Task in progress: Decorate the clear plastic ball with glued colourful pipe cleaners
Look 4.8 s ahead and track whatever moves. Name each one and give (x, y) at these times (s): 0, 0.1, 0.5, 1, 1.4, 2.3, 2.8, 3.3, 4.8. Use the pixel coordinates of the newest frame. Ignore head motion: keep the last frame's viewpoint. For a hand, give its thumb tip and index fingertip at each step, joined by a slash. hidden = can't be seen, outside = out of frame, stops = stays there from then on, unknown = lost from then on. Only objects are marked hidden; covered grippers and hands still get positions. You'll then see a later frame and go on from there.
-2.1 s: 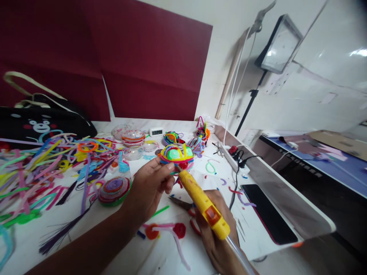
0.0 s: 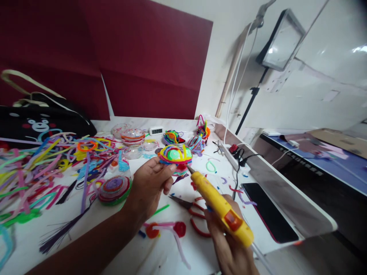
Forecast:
clear ball decorated with yellow and green pipe cleaners: (175, 157) (175, 157) (177, 159) (175, 156) (172, 154) (168, 153) (167, 153) (168, 152) (172, 152)
yellow hot glue gun: (222, 209) (232, 206) (242, 198) (233, 198) (206, 207) stops
left hand: (181, 167)/(169, 166) (181, 167)/(170, 166) (182, 169)/(170, 166) (176, 165)/(165, 163) (173, 164)/(166, 158) (170, 162)/(164, 156) (170, 162)/(162, 156) (171, 163)/(162, 158) (172, 166)/(162, 158)
right hand: (211, 214)/(206, 206) (215, 213)/(212, 205) (232, 212)/(222, 215) (229, 209)/(231, 219) (203, 217)/(207, 214) (197, 188)/(196, 188) (177, 194)/(175, 198) (211, 173)/(208, 173) (224, 169)/(220, 169)

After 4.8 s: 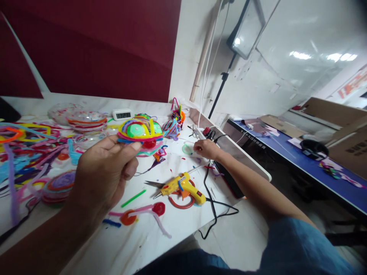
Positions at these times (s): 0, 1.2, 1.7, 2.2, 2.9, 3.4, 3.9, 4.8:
clear ball decorated with yellow and green pipe cleaners: (141, 134) (141, 134) (138, 136) (135, 133) (133, 131) (145, 140) (147, 144) (150, 146)
left hand: (143, 148)/(129, 142) (142, 147)/(128, 142) (140, 146)/(132, 141) (137, 145)/(128, 138) (136, 145)/(125, 138) (147, 149)/(131, 147) (151, 151)/(138, 150) (152, 154)/(141, 149)
right hand: (198, 151)/(194, 152) (198, 155)/(196, 155) (191, 166)/(184, 167) (166, 177)/(162, 181) (177, 158)/(175, 158) (201, 144)/(193, 144) (164, 172)/(150, 161) (167, 167)/(161, 160)

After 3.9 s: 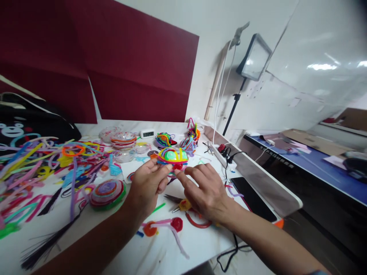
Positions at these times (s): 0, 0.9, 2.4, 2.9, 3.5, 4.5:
clear ball decorated with yellow and green pipe cleaners: (173, 159) (174, 161) (177, 159) (162, 168) (171, 177) (173, 182)
left hand: (176, 165)/(165, 164) (177, 168)/(167, 163) (178, 166)/(165, 164) (162, 174)/(149, 176) (171, 184)/(164, 182) (174, 188)/(168, 186)
right hand: (186, 184)/(176, 174) (189, 179)/(184, 173) (230, 184)/(230, 180) (218, 158)/(211, 156) (185, 179)/(180, 171) (182, 183)/(182, 173)

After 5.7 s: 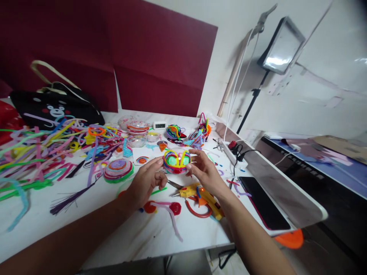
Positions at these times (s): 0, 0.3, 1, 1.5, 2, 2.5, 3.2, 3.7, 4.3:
clear ball decorated with yellow and green pipe cleaners: (177, 160) (177, 159) (174, 161) (166, 155) (167, 161) (169, 163) stops
pipe cleaner animal head ornament with red ears: (175, 133) (175, 133) (175, 133) (175, 133) (174, 132) (173, 135) (170, 139) stops
left hand: (167, 160)/(164, 163) (171, 165)/(171, 159) (172, 169)/(166, 157) (160, 159)/(162, 149) (157, 162)/(163, 152) (158, 166)/(163, 152) (160, 168)/(167, 155) stops
right hand: (186, 164)/(188, 153) (186, 165)/(187, 152) (182, 168)/(185, 152) (176, 163)/(177, 142) (171, 127)/(174, 122) (168, 131)/(171, 127) (170, 148)/(168, 126) stops

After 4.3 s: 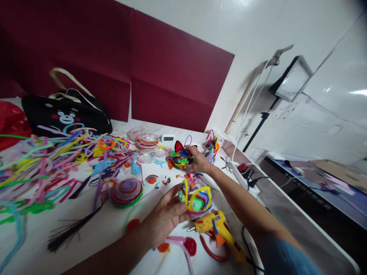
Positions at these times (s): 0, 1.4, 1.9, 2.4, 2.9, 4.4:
clear ball decorated with yellow and green pipe cleaners: (195, 199) (195, 199) (192, 194) (195, 196) (195, 196) (201, 191)
left hand: (187, 204)/(190, 184) (187, 203)/(191, 183) (186, 199)/(187, 180) (187, 201)/(189, 182) (191, 200)/(189, 185) (194, 198)/(191, 190)
right hand: (185, 167)/(183, 146) (221, 185)/(210, 185) (225, 208)/(214, 196) (215, 213)/(212, 183) (201, 218)/(206, 186) (201, 210)/(207, 178)

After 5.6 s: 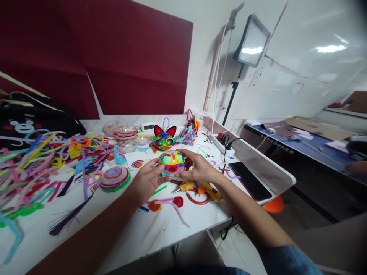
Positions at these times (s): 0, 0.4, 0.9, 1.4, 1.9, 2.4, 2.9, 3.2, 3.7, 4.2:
clear ball decorated with yellow and green pipe cleaners: (172, 162) (164, 156) stops
yellow hot glue gun: (199, 186) (199, 186) (197, 183) (201, 164) (203, 158) (191, 169) (186, 173) (183, 175) (180, 179) (181, 180)
left hand: (167, 166)/(166, 159) (157, 161)/(152, 157) (151, 159)/(146, 160) (154, 158)/(150, 156) (156, 158)/(152, 156) (158, 159)/(156, 155) (159, 159)/(159, 155) (159, 160)/(160, 155) (160, 160)/(159, 156) (160, 160)/(158, 158)
right hand: (176, 175)/(175, 151) (200, 179)/(200, 173) (209, 193)/(201, 177) (209, 174)/(205, 164) (196, 175)/(202, 173) (190, 180)/(188, 178) (190, 184)/(186, 176) (189, 184)/(184, 176) (186, 184)/(180, 178) (186, 183)/(182, 178)

